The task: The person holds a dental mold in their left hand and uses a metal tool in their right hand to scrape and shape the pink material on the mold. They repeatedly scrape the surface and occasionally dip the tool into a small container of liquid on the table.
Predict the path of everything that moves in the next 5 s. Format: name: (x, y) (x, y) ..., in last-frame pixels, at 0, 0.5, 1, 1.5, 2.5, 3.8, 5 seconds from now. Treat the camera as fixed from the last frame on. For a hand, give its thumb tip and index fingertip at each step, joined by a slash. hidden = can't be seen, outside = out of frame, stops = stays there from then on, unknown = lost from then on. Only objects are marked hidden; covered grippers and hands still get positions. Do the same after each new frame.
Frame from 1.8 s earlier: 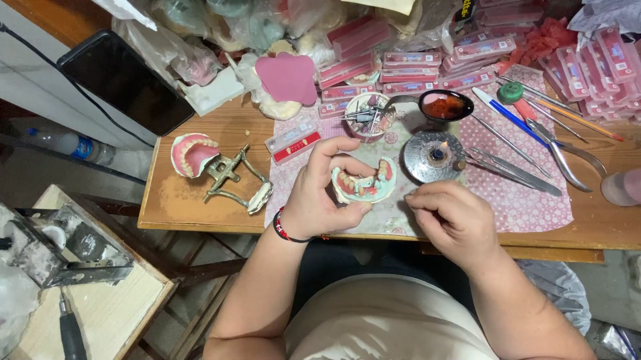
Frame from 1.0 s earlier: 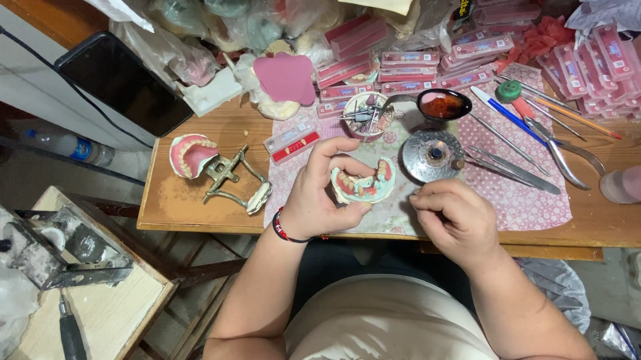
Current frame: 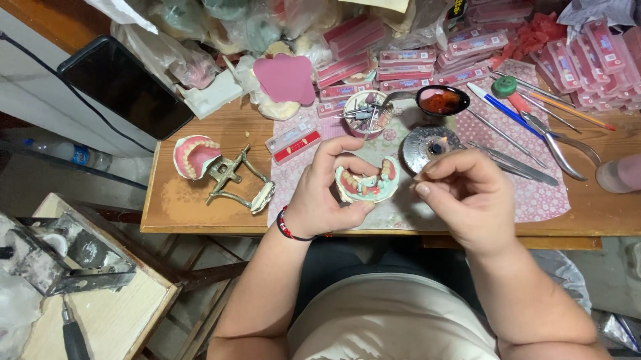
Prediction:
pale green dental mold with pink wax and teeth: (367, 184) (367, 189) (365, 182) (364, 187) (358, 183) (353, 182) (356, 188)
small artificial tooth: (418, 178) (402, 186) hidden hidden (395, 171) (365, 178) hidden
left hand: (372, 204)/(358, 146) (370, 215)/(357, 145) (380, 211)/(357, 152) (380, 215)/(356, 152) (378, 206)/(339, 148) (380, 203)/(343, 143) (375, 210)/(340, 148)
right hand: (419, 189)/(434, 175) (402, 189)/(426, 191) (395, 188)/(416, 187) (393, 197)/(414, 199) (398, 180)/(404, 173) (376, 179)/(376, 162) (379, 201)/(366, 187)

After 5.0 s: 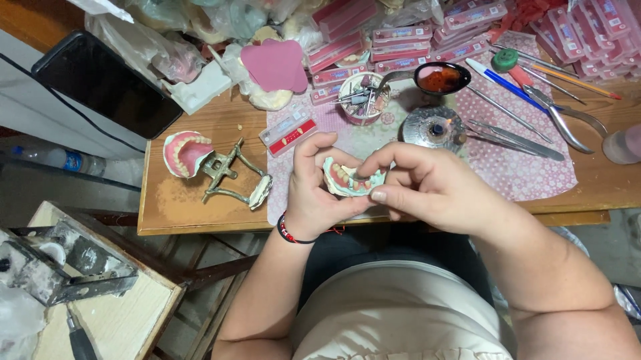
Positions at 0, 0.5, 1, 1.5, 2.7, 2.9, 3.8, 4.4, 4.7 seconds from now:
right hand: (377, 193)/(363, 179) (370, 191)/(364, 183) (370, 188)/(361, 182) (368, 187)/(359, 180) (371, 186)/(365, 183) (370, 184)/(364, 182) (370, 184)/(362, 181) (370, 184)/(362, 180) (376, 184)/(361, 149)

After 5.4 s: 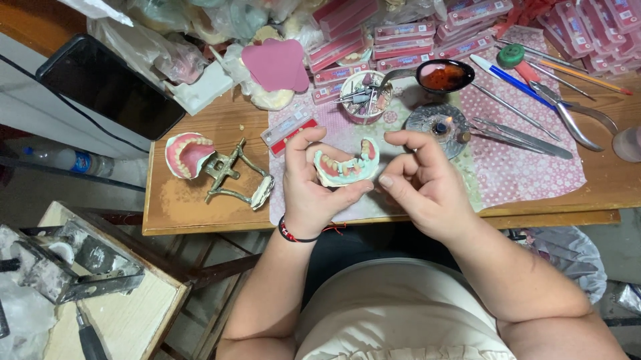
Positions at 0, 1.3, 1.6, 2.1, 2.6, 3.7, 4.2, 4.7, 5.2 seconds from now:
pale green dental mold with pink wax and teeth: (347, 167) (354, 173) (353, 174) (351, 173) (350, 174) (364, 176) stops
small artificial tooth: (357, 169) hidden hidden hidden hidden (377, 197) stops
left hand: (370, 186)/(320, 133) (374, 199)/(337, 145) (374, 199)/(333, 145) (370, 197)/(331, 144) (368, 195)/(330, 143) (368, 193)/(344, 147) (368, 193)/(348, 148) (366, 193)/(348, 149) (366, 192)/(353, 152)
right hand: (387, 179)/(390, 137) (382, 183)/(388, 152) (381, 184)/(386, 153) (385, 186)/(392, 151) (398, 180)/(401, 152) stops

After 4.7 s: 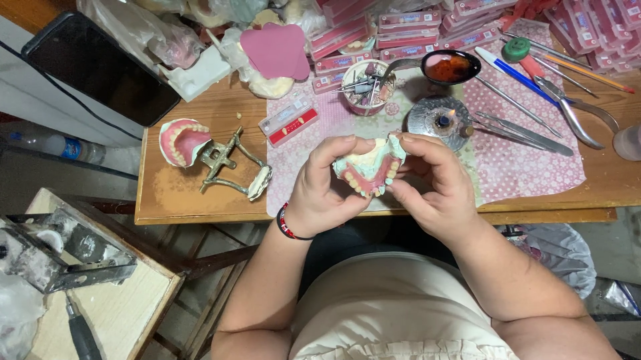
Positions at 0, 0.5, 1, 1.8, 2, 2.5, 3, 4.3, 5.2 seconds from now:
pale green dental mold with pink wax and teeth: (370, 169) (369, 169) (371, 169) (355, 165) (357, 164) (358, 157) (362, 156) (364, 150) (367, 153)
thin metal wax spatula: (508, 137) (508, 137) (508, 137) (508, 137) (508, 137) (508, 137) (513, 134) (523, 75) (512, 135)
left hand: (370, 186)/(354, 139) (369, 185)/(358, 142) (373, 187)/(360, 158) (371, 184)/(346, 141) (372, 183)/(347, 141) (375, 178)/(340, 142) (380, 181)/(343, 150) stops
right hand: (389, 183)/(405, 142) (389, 182)/(406, 141) (390, 184)/(408, 143) (378, 171)/(375, 165) (381, 169)/(379, 170) (420, 180)/(420, 176) (514, 139)/(523, 131) (545, 73)/(526, 67) (541, 129)/(518, 129)

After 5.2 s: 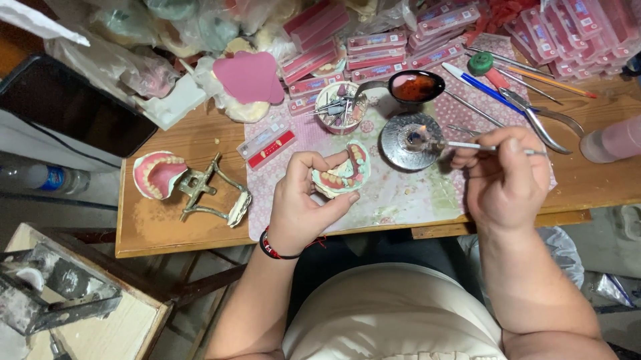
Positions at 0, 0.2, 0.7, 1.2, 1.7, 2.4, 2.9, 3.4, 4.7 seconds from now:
thin metal wax spatula: (481, 147) (448, 188) (415, 204) (414, 211) (429, 206) (502, 118) (495, 144) (479, 144) (471, 152)
right hand: (507, 140)/(486, 140) (468, 192)/(449, 187) (433, 218)/(418, 206) (432, 226)/(418, 213) (439, 213)/(428, 206) (515, 124)/(502, 117) (495, 152)/(492, 139) (492, 152)/(477, 143) (420, 179)/(413, 180)

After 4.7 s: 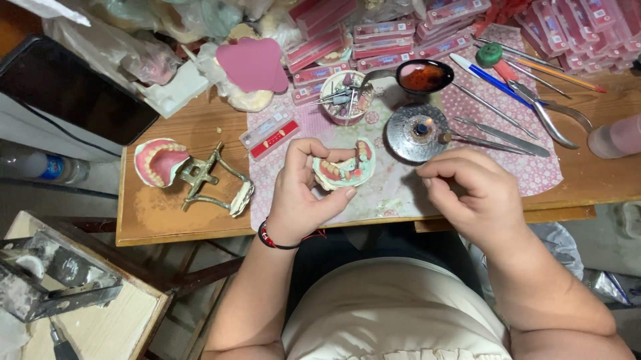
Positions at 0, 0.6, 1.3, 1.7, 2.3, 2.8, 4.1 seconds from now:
pale green dental mold with pink wax and teeth: (346, 168) (338, 174) (338, 175) (339, 177) (339, 176) (345, 184) (343, 185)
small artificial tooth: hidden (359, 168) hidden hidden hidden (358, 186) hidden
left hand: (353, 192)/(324, 158) (352, 195)/(326, 159) (352, 193)/(324, 157) (352, 194)/(325, 158) (352, 194)/(323, 158) (352, 205)/(323, 167) (361, 208)/(327, 168)
right hand: (427, 174)/(420, 175) (367, 171)/(378, 149) (377, 182)/(348, 159) (369, 191)/(355, 163) (372, 184)/(348, 159) (367, 194)/(354, 174) (362, 199)/(354, 193)

